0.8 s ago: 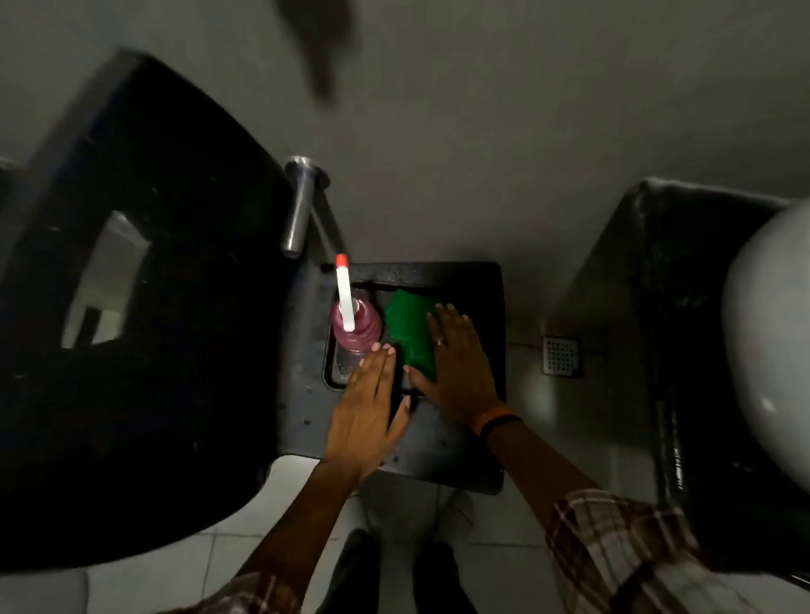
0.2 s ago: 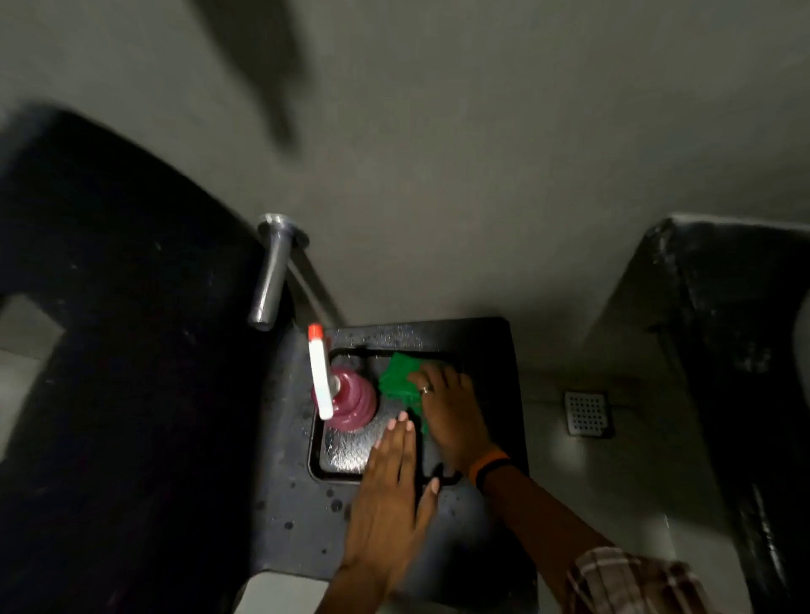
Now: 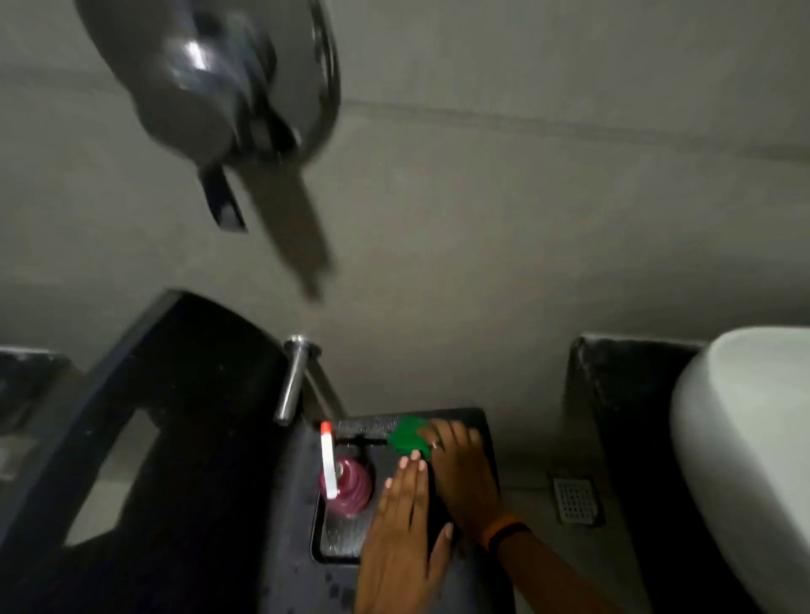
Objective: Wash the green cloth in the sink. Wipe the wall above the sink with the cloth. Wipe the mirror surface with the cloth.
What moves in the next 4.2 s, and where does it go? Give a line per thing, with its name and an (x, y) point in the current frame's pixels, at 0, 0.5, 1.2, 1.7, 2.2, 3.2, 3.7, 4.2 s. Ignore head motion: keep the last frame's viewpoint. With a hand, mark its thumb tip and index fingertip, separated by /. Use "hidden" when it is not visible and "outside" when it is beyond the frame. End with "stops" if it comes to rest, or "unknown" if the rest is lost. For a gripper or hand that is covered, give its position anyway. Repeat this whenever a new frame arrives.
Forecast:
green cloth: (411, 438) outside hidden hidden hidden hidden outside outside
left hand: (449, 531)/(422, 471) outside unknown
right hand: (432, 468)/(426, 448) (623, 71)/outside unknown

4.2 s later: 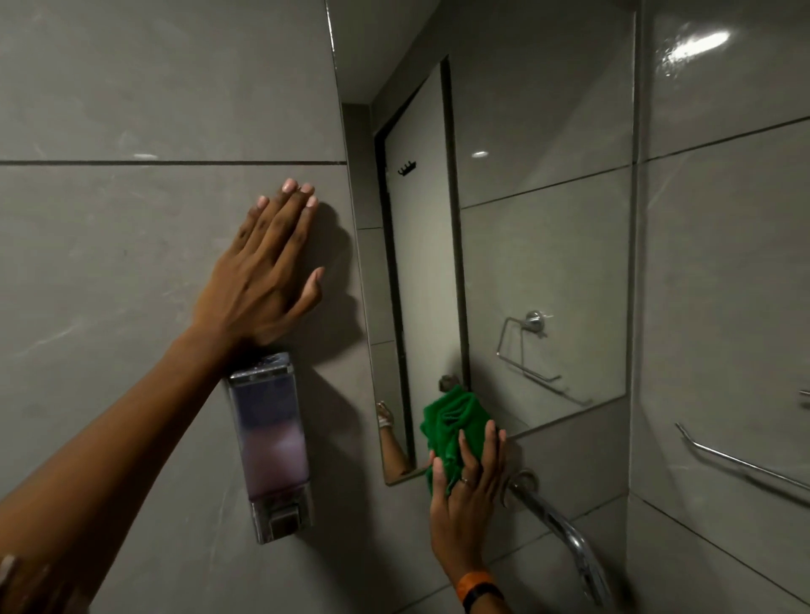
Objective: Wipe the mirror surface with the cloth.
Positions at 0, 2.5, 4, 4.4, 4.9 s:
green cloth: (456, 428) (598, 26) (358, 379) (373, 441) (330, 263)
left hand: (319, 263)/(297, 192) (326, 268)/(304, 195) (223, 317)/(192, 251) (159, 424)/(131, 356) (66, 317)/(22, 232)
right hand: (437, 456)/(462, 426) (587, 16)/outside (354, 413)/(349, 374) (376, 475)/(364, 438) (345, 295)/(325, 242)

